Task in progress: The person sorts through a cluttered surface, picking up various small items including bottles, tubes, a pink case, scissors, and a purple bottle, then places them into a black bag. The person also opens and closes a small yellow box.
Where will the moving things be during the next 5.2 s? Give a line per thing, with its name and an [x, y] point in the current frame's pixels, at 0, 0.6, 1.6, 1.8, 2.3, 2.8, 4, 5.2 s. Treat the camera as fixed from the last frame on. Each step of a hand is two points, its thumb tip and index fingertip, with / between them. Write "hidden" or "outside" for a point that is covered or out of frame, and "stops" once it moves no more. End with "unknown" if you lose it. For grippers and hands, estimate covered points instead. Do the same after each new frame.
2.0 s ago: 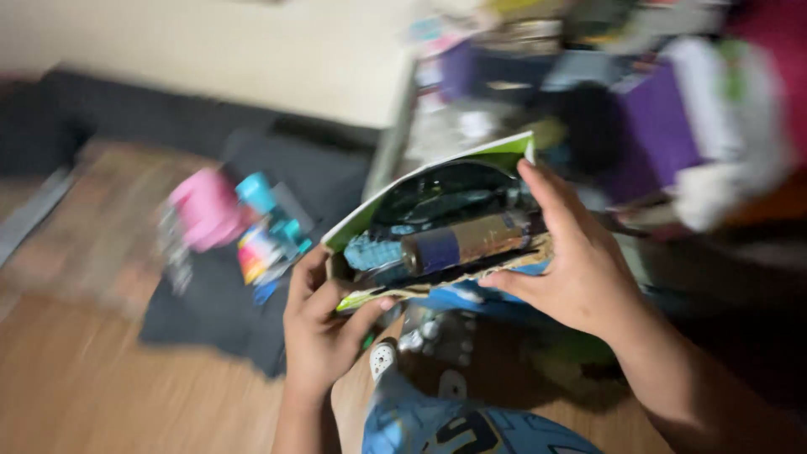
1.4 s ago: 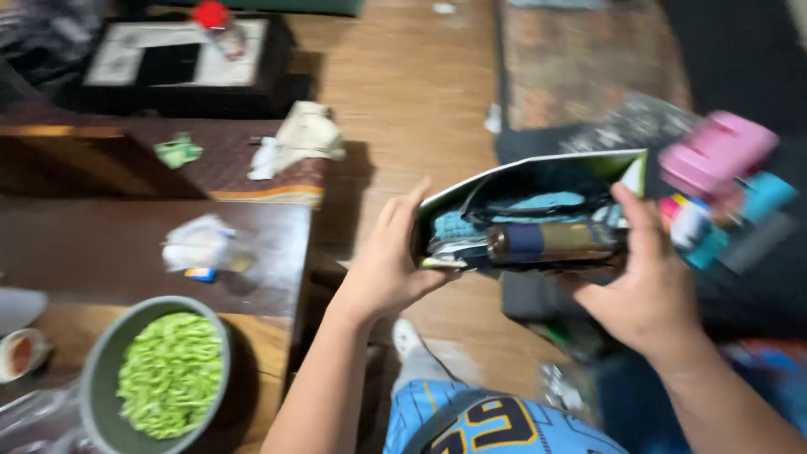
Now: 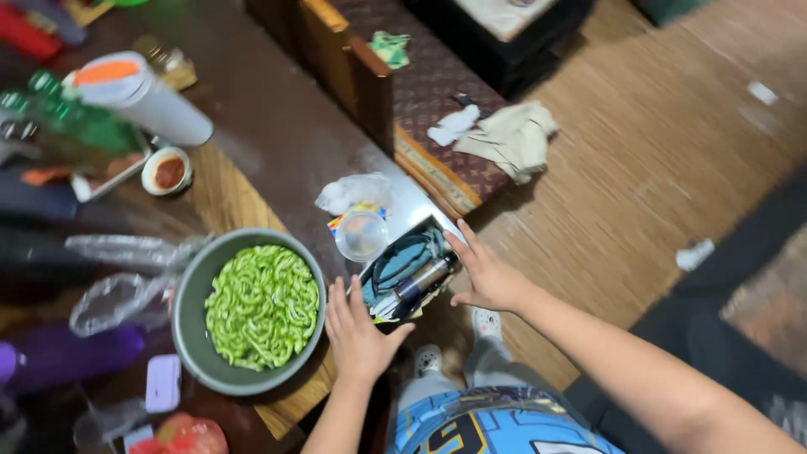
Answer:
green cardboard box of toiletries: [406, 274] [617, 324] hidden hidden hidden hidden hidden hidden
left hand: [409, 326]/[353, 276] outside outside outside outside outside outside outside
right hand: [452, 306]/[449, 231] outside outside outside outside outside outside outside

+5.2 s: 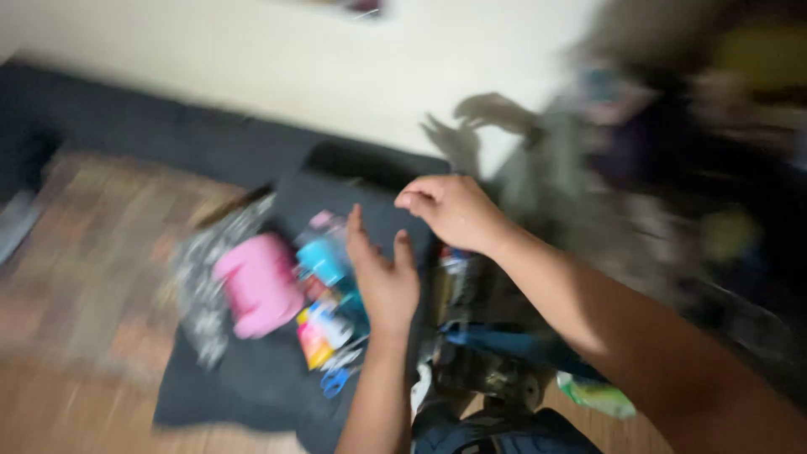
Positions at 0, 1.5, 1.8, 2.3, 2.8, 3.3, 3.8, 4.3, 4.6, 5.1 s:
large blue-handled scissors: hidden outside [781, 283] [501, 263] [445, 268] [423, 280] [400, 291] [378, 303] stops
small yellow-green cloth: hidden [671, 285] [576, 243] [315, 256] [303, 267] stops
white cable: [749, 319] [749, 319] [749, 319] [749, 319] [749, 319] [749, 319] [749, 319] [713, 290] [668, 221] [319, 225]
left hand: [402, 235]/[355, 209] [696, 277]/[703, 264] [592, 260]/[581, 248] [323, 283]/[310, 263] [422, 278]/[428, 248] [303, 251]/[292, 253] [322, 254]/[291, 236] [547, 246]/[529, 196] [627, 278]/[608, 225] [353, 254]/[351, 254]
right hand: [407, 203]/[410, 197] outside [767, 340]/[762, 306] [535, 310]/[515, 282] [480, 307]/[460, 282] [662, 296]/[656, 290] [687, 287]/[701, 273] [715, 302]/[718, 279] [732, 265]/[733, 244] [490, 322]/[487, 276]

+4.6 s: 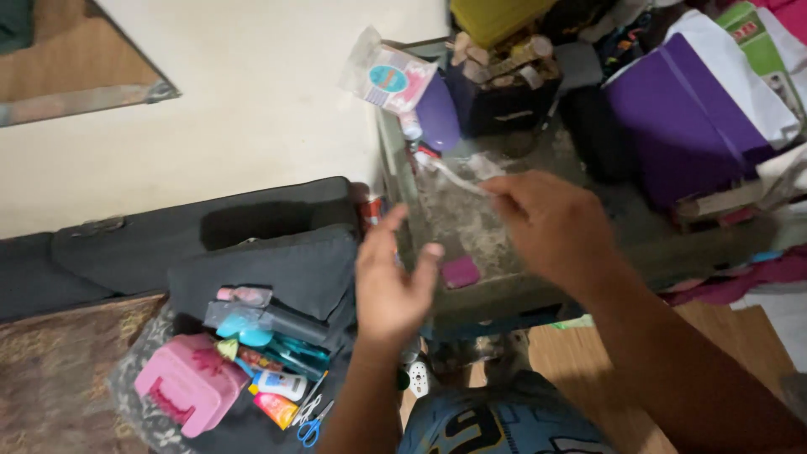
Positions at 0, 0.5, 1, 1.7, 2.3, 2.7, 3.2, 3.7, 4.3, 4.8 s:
white cable: [460, 180] [191, 308] [182, 337] [256, 386] stops
small flat magenta case: [459, 271] [459, 271] [459, 271] [464, 268] [258, 332] [244, 356] [235, 367] [235, 367] hidden hidden
pack of cotton swabs: [391, 77] [391, 77] [391, 77] [391, 77] [391, 77] [391, 77] [381, 81] [377, 109] [260, 332] [208, 353]
left hand: [433, 246]/[401, 209] [215, 325]/[221, 324] [208, 341]/[176, 345] [427, 244]/[407, 214] [248, 318]/[238, 324] [228, 347]/[216, 348] [276, 305]/[237, 294] [354, 236]/[325, 216] [240, 354]/[236, 335] [200, 357]/[141, 383]
right hand: [498, 201]/[494, 184] [319, 339]/[304, 300] [320, 362]/[312, 336] [464, 262]/[475, 234] [400, 249]/[400, 240] [306, 338]/[306, 322] [365, 113]/[387, 45] [383, 138]/[358, 101] [295, 364]/[279, 326] [330, 271]/[326, 240]

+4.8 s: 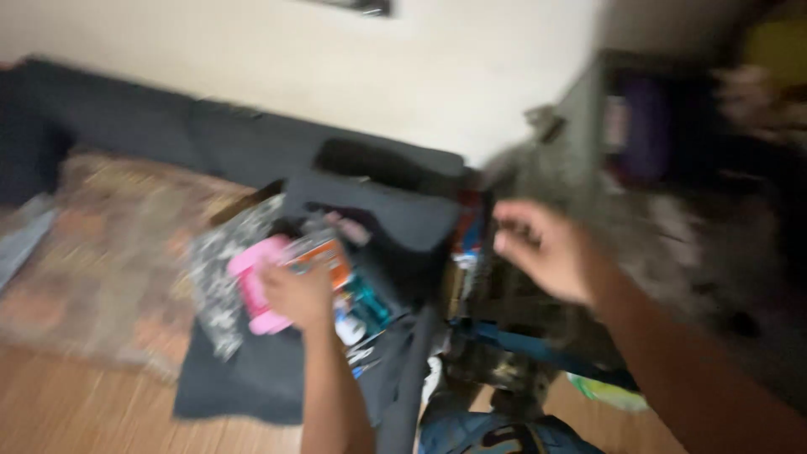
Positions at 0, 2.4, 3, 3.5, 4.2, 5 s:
pack of cotton swabs: [315, 259] [343, 266] stops
purple oval case: [646, 127] [315, 340] [314, 343] [324, 334] [341, 362] [341, 362]
small white bottle: [615, 124] hidden [356, 331] [344, 322] [354, 349] [354, 349]
left hand: [313, 259]/[262, 258] [368, 325]/[320, 332] [371, 347]/[353, 337] [358, 340]/[323, 341] [485, 280]/[429, 248] [707, 178]/[700, 181]
right hand: [500, 243]/[501, 212] [554, 188]/[562, 156] [357, 347]/[349, 326] [344, 328]/[340, 305] [480, 283]/[478, 263] [755, 224]/[761, 201]

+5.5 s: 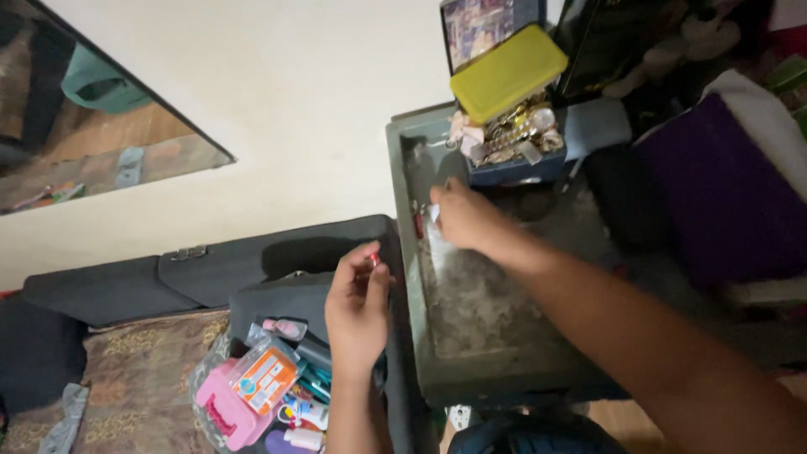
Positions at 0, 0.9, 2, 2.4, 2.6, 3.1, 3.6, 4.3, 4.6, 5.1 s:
small red tube: [375, 260] hidden [361, 383] [369, 379] [368, 370] hidden hidden hidden hidden hidden
slim dark red tube: [420, 226] [431, 234] [359, 387] [368, 384] [367, 375] hidden hidden hidden hidden hidden
left hand: [378, 267]/[373, 248] [362, 357]/[370, 355] [333, 363]/[358, 351] [349, 362]/[359, 345] [334, 352]/[362, 334] [331, 390]/[339, 379] [297, 438]/[302, 425] [265, 453]/[270, 438] [270, 425]/[271, 401] [439, 299]/[424, 273]
right hand: [441, 215]/[440, 201] [432, 239]/[433, 228] [442, 241]/[449, 226] [423, 247]/[427, 247] [370, 329]/[374, 338] [322, 419]/[311, 399] [296, 442]/[301, 436] [293, 418]/[299, 422] [295, 406]/[293, 398] [527, 268]/[520, 251]

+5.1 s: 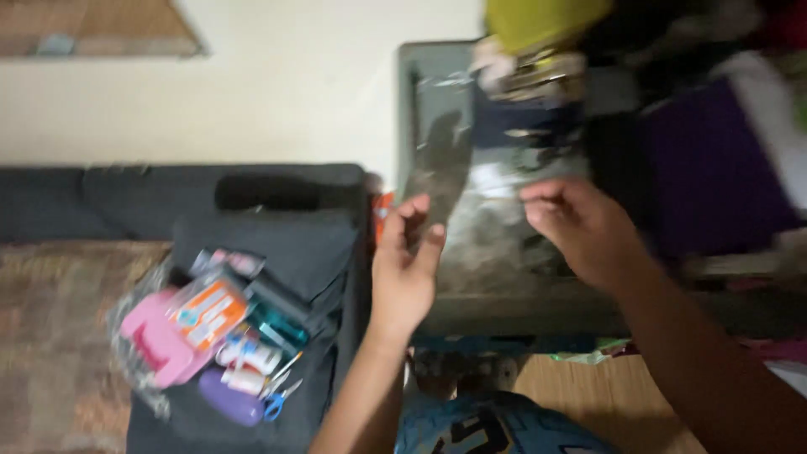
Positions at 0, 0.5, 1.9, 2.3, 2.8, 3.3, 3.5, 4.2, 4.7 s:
dark jewelry box of watches: [530, 91] [530, 91] [546, 99] [531, 118] [541, 125] [528, 188] [520, 204] [502, 207] [536, 216]
small yellow box: [542, 18] [542, 18] [542, 18] [556, 30] [558, 23] [557, 96] [546, 131] [615, 123] [648, 197]
left hand: [439, 230]/[427, 203] [579, 172]/[581, 108] [585, 137]/[567, 112] [495, 45]/[493, 50] [539, 68]/[498, 24] [530, 153]/[473, 106] [508, 166]/[455, 143] [444, 176]/[444, 150] [492, 217]/[497, 187]
right hand: [532, 215]/[525, 199] [604, 173]/[604, 147] [580, 124]/[607, 100] [591, 117]/[625, 74] [605, 115]/[634, 74] [606, 138]/[591, 112] [592, 156]/[570, 127] [661, 107]/[656, 84] [678, 166]/[634, 162]

